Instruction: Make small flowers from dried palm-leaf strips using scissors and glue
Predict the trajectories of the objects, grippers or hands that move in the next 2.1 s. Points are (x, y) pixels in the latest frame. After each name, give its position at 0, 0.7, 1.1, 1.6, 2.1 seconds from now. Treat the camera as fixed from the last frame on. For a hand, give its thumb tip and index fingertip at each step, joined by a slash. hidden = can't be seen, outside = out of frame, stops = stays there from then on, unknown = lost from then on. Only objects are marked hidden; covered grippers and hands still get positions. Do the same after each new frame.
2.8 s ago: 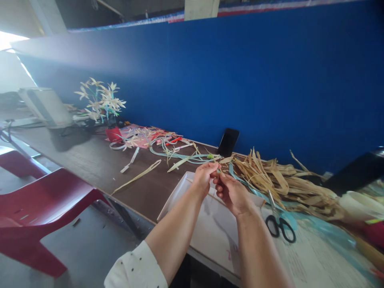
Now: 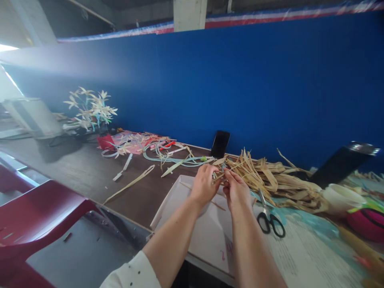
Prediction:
right hand: (224, 170)/(224, 168) (230, 169)/(227, 170) (229, 170)/(230, 173) (227, 171)/(227, 172) (225, 171)/(225, 170)

